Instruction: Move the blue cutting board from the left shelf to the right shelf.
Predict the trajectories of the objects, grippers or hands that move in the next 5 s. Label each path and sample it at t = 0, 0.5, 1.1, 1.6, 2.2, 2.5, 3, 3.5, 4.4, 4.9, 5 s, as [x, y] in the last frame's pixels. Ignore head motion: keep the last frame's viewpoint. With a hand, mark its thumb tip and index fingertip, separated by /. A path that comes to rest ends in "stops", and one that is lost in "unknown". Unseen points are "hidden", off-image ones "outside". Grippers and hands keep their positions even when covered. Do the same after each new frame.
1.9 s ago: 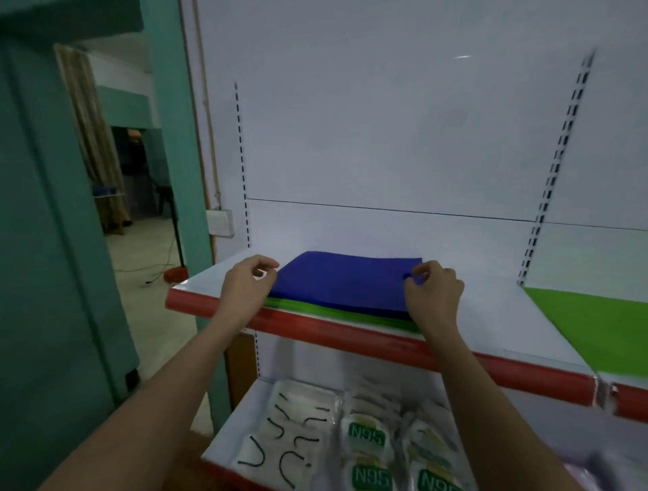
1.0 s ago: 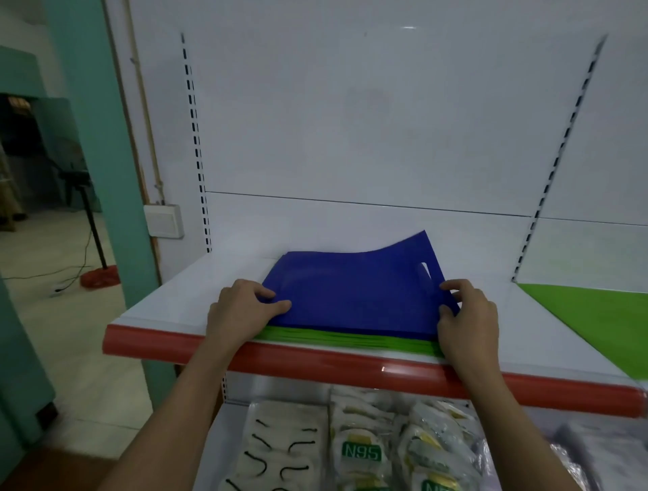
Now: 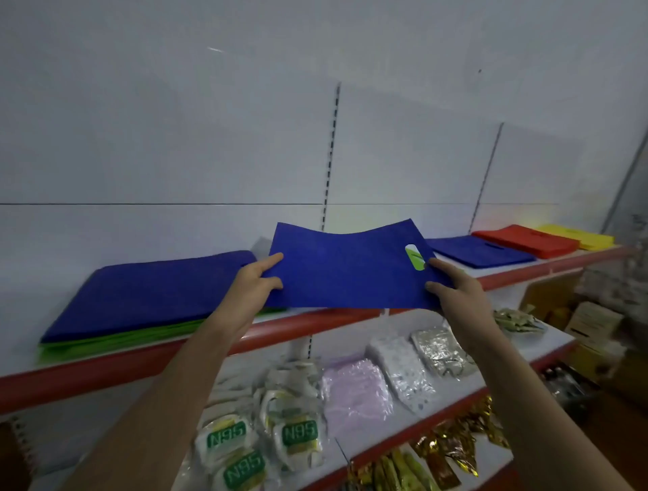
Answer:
blue flat bag with cut-out handle: [349, 268] [519, 293] [529, 274] [483, 249] [461, 255] [476, 246] stops
blue flat bag with cut-out handle: [157, 292] [157, 292] [157, 292] [157, 292] [157, 292] [157, 292] [157, 292] [157, 292] [157, 292] [189, 284] [188, 285]
left hand: [280, 282]/[282, 253] [477, 304]/[462, 277] [508, 282]/[494, 260] [480, 253]/[467, 238] [470, 256]/[453, 249] [476, 243]/[464, 240] [465, 295]/[459, 302] [379, 425]/[358, 430] [91, 324]/[105, 318] [104, 304]/[94, 296] [110, 305]/[96, 295]
right hand: [427, 283]/[427, 258] [633, 325]/[626, 300] [622, 294]/[615, 278] [548, 251]/[546, 242] [517, 246]/[516, 244] [496, 238]/[492, 243] [466, 289]/[462, 297] [381, 393]/[412, 387] [212, 272]/[207, 275] [254, 278]/[267, 272] [253, 281]/[265, 273]

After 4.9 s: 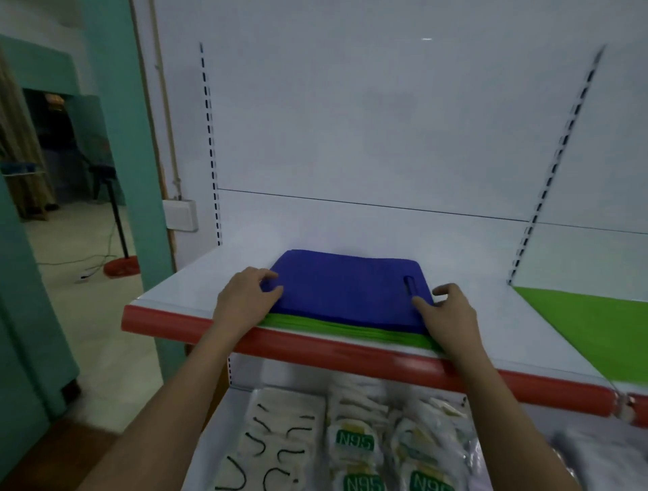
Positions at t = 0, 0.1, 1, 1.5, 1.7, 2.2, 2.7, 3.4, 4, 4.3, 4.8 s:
blue flat bag with cut-out handle: [346, 288] [348, 288] [361, 267] [447, 272] [535, 305] outside outside outside outside stops
left hand: [282, 283]/[278, 275] [286, 285]/[279, 274] [285, 279]/[274, 275] [347, 278]/[363, 247] [422, 304]/[436, 266] outside outside outside outside outside outside
right hand: [415, 297]/[432, 294] [414, 300]/[429, 295] [446, 286]/[433, 278] [580, 320]/[568, 296] outside unknown

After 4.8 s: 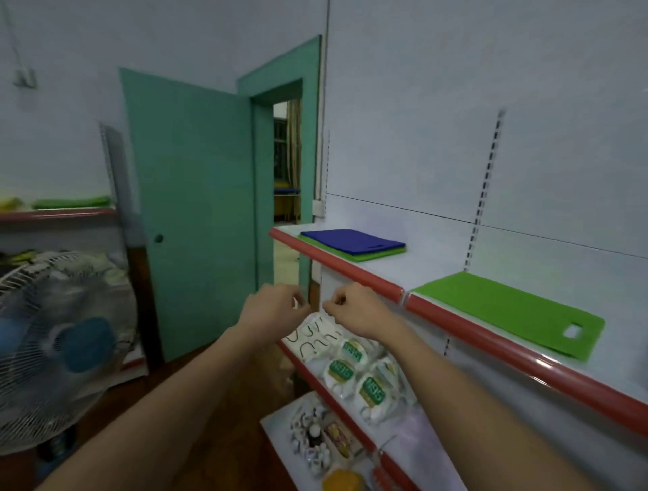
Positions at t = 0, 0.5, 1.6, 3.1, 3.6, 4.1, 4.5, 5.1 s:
blue flat bag with cut-out handle: [351, 240] [351, 240] [351, 240] [357, 226] [375, 244] [436, 317] [578, 447] outside
left hand: [310, 303]/[306, 306] [236, 270]/[234, 272] [307, 222]/[310, 222] [315, 218]/[316, 210] [332, 232]/[345, 219] [365, 291]/[393, 268] [450, 371]/[488, 338] [634, 358]/[635, 323]
right hand: [325, 302]/[339, 316] [251, 271]/[254, 279] [362, 241]/[369, 242] [359, 230]/[356, 221] [358, 252]/[373, 236] [398, 369]/[452, 357] outside outside

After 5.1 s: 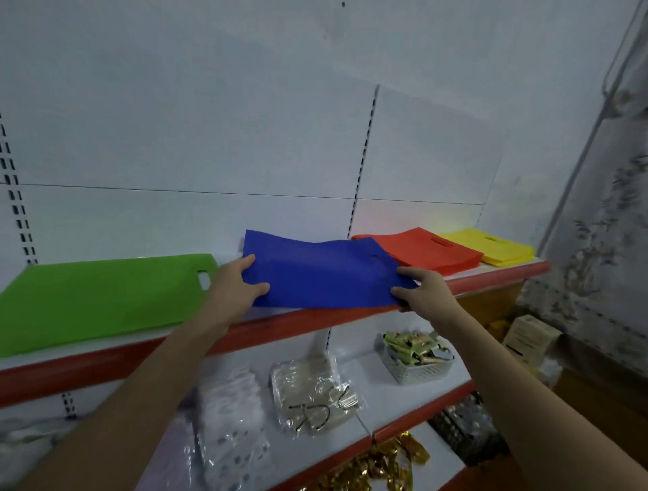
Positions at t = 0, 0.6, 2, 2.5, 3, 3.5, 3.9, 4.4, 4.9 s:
blue flat bag with cut-out handle: [322, 272] [324, 264] hidden hidden hidden hidden hidden [277, 263] [277, 263]
left hand: [267, 285]/[251, 255] [290, 275]/[267, 261] unknown
right hand: [394, 291]/[399, 270] [379, 260]/[380, 254] unknown

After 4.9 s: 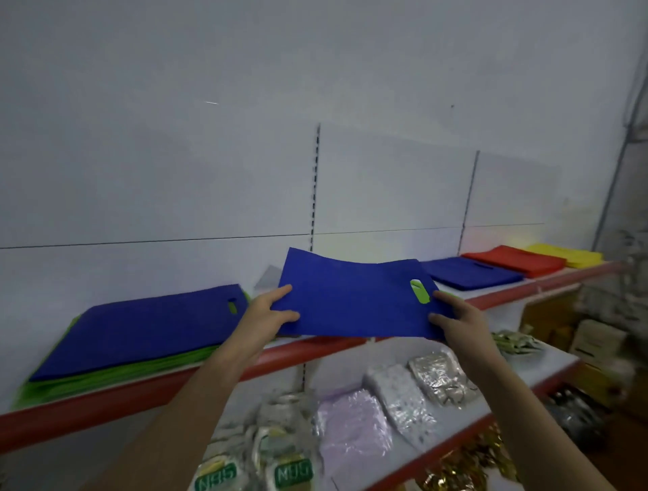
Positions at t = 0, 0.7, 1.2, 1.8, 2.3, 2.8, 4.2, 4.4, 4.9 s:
blue flat bag with cut-out handle: [356, 298] [538, 315] [518, 285] [463, 273] [457, 271] stops
blue flat bag with cut-out handle: [147, 329] [147, 329] [147, 329] [147, 329] [147, 329] [147, 329] [147, 329] [147, 329] [175, 328]
left hand: [297, 313]/[290, 285] [502, 331]/[481, 304] [497, 298]/[479, 276] [460, 280]/[444, 270] [471, 274]/[461, 273] [480, 311]/[475, 326] [141, 392]/[144, 395] [97, 373]/[103, 367] [95, 343]/[78, 337]
right hand: [432, 317]/[433, 292] [642, 341]/[633, 319] [596, 301]/[586, 285] [515, 266]/[508, 266] [499, 258]/[494, 263] [477, 305]/[485, 309] [206, 334]/[205, 339] [221, 314]/[218, 310] [240, 311]/[252, 306]

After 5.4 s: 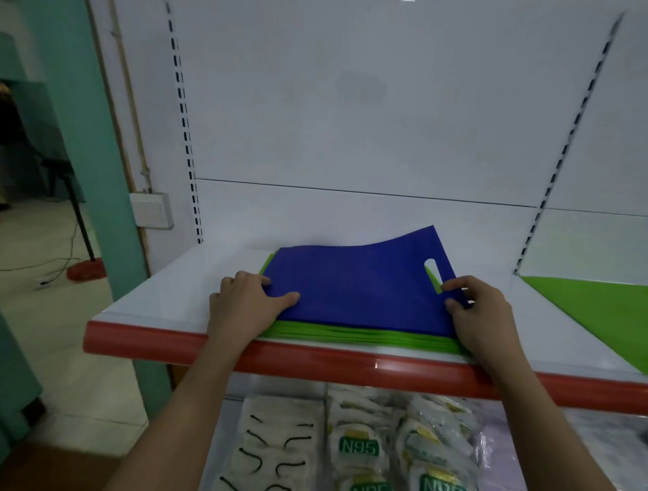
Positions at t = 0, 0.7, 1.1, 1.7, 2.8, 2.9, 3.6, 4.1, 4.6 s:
blue flat bag with cut-out handle: [356, 285] [412, 251] [634, 325] outside outside outside outside outside hidden
left hand: [297, 291]/[268, 279] [317, 267]/[313, 220] [497, 333]/[489, 283] outside outside outside outside outside outside
right hand: [453, 298]/[443, 287] [553, 285]/[538, 263] outside unknown

